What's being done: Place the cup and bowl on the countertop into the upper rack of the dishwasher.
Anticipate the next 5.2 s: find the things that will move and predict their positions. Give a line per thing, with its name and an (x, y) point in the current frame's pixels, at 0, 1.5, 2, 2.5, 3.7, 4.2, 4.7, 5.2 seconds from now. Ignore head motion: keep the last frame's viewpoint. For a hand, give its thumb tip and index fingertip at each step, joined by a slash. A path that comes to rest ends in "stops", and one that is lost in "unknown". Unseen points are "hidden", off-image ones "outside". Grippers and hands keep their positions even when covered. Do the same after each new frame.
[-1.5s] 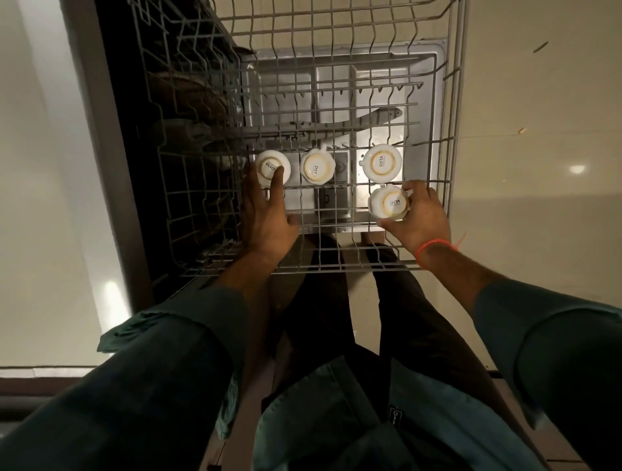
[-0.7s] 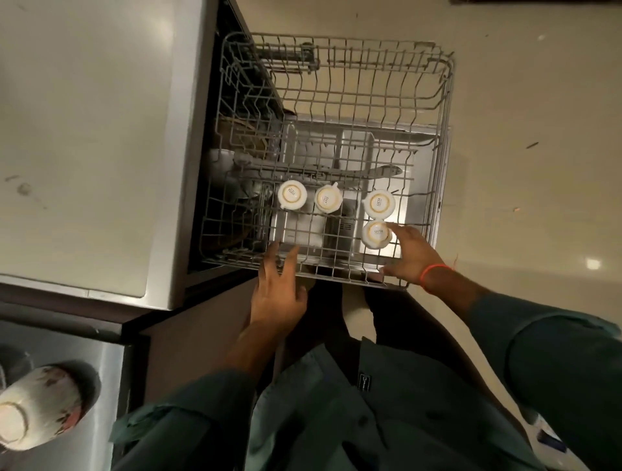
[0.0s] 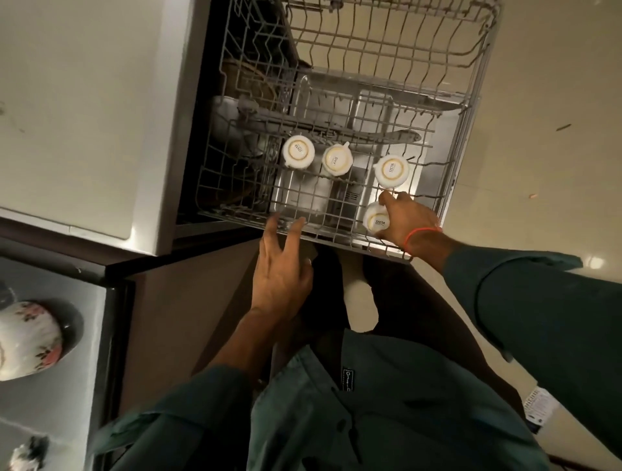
dark blue cup: hidden outside outside outside outside outside outside (51, 433)
left hand: (303, 260)/(300, 218) (72, 349)/outside outside outside outside outside outside outside
right hand: (375, 237)/(382, 202) (69, 277)/(55, 242) outside outside outside outside outside outside

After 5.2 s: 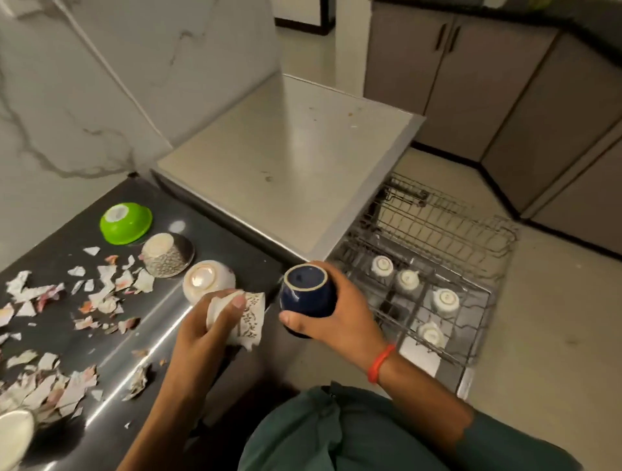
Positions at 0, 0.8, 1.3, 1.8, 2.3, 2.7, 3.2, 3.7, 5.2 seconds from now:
dark blue cup: (307, 296) (438, 297) (433, 296) (421, 295) (408, 307) stops
white cup with patterned rim: (238, 317) (380, 285) (382, 282) (370, 283) (373, 286) (378, 290) (377, 293) stops
left hand: (245, 299)/(247, 296) (390, 280)/(382, 268) (393, 288)/(385, 274) (379, 292)/(371, 273) (380, 294)/(372, 274) (386, 302)/(378, 280) (383, 305)/(377, 280) (382, 303)/(375, 272) (379, 301)/(378, 275)
right hand: (284, 318)/(304, 270) (417, 296)/(446, 279) (411, 293)/(438, 285) (405, 295)/(425, 286) (406, 312)/(410, 295) (412, 328)/(404, 295) (404, 329)/(406, 294) (425, 320)/(442, 307) (425, 331)/(452, 317)

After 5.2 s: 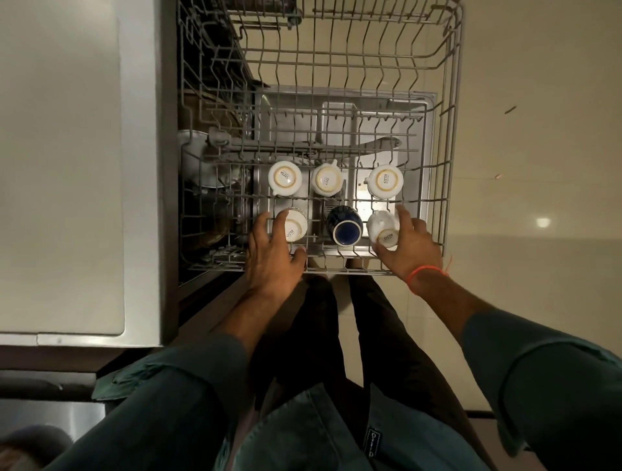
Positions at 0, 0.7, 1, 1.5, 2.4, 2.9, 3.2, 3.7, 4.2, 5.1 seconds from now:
left hand: (302, 248)/(283, 210) (308, 286)/(280, 243) (322, 314)/(289, 266) (170, 461)/(68, 448) outside outside outside outside outside outside
right hand: (374, 247)/(400, 208) (391, 266)/(414, 222) (380, 246)/(399, 187) (249, 375)/(226, 255) outside outside outside outside outside outside

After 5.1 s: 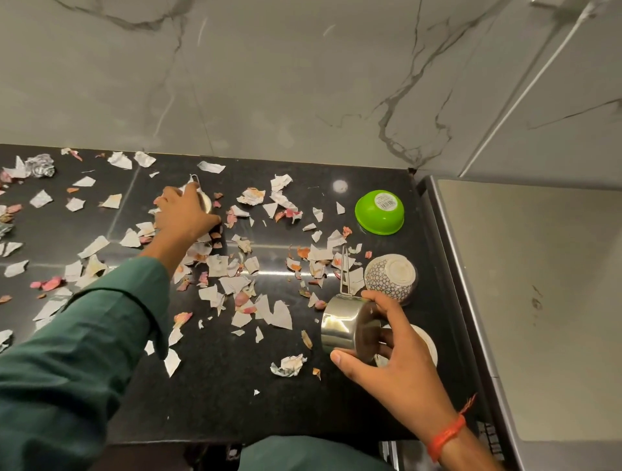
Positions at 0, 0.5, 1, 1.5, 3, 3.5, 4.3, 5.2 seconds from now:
large steel measuring cup: (350, 326) (334, 327) (336, 330) (374, 347) outside outside outside outside
small steel measuring cup: (197, 201) (197, 198) (179, 228) (217, 217) outside outside outside outside
left hand: (220, 220)/(194, 189) (222, 204)/(193, 196) (156, 215)/(209, 219) (221, 204)/(228, 210) outside outside outside outside
right hand: (333, 364)/(361, 294) (319, 365)/(343, 291) (322, 371)/(345, 294) (358, 384)/(384, 313) outside outside outside outside

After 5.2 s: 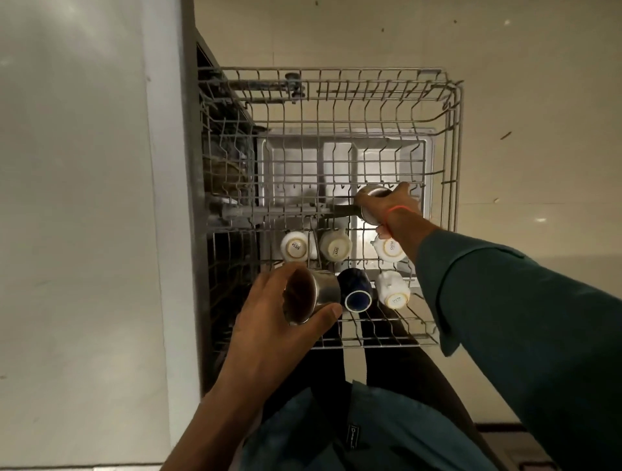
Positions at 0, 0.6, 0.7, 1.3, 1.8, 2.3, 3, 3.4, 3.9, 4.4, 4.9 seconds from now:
small steel measuring cup: (311, 295) (337, 274) (339, 269) (339, 261) (326, 239) (296, 210) (312, 206) stops
left hand: (339, 313)/(313, 270) (366, 283)/(334, 245) (368, 278)/(337, 243) (368, 268)/(341, 236) (347, 238)/(326, 226) (312, 205)/(291, 204) (332, 199)/(281, 192) (328, 210)/(294, 198) (352, 288)/(316, 256) (373, 375)/(318, 338) outside
right hand: (354, 194)/(392, 192) (351, 187)/(387, 193) (350, 186)/(387, 192) (347, 197)/(381, 194) (342, 201)/(382, 195) (382, 200)/(389, 207) (398, 216)/(402, 217) (388, 221)/(394, 208) (405, 252)/(409, 225) (418, 305)/(414, 249) outside

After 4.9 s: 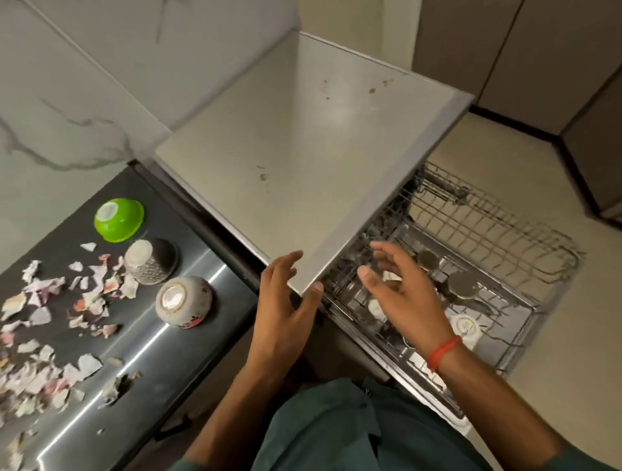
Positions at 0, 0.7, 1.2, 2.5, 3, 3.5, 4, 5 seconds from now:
white floral bowl: (184, 302) (183, 300) (185, 296) (332, 276) (394, 282) (463, 278) (484, 279) (508, 270)
left hand: (319, 282)/(305, 250) (158, 322)/(144, 295) (155, 316)/(143, 295) (175, 268)/(137, 241) unknown
right hand: (363, 270)/(370, 242) (164, 330)/(173, 276) (160, 331)/(164, 271) (296, 305)/(330, 254) (362, 305)/(408, 257) (443, 292)/(483, 256) (469, 290)/(508, 257) (496, 269)/(529, 257)

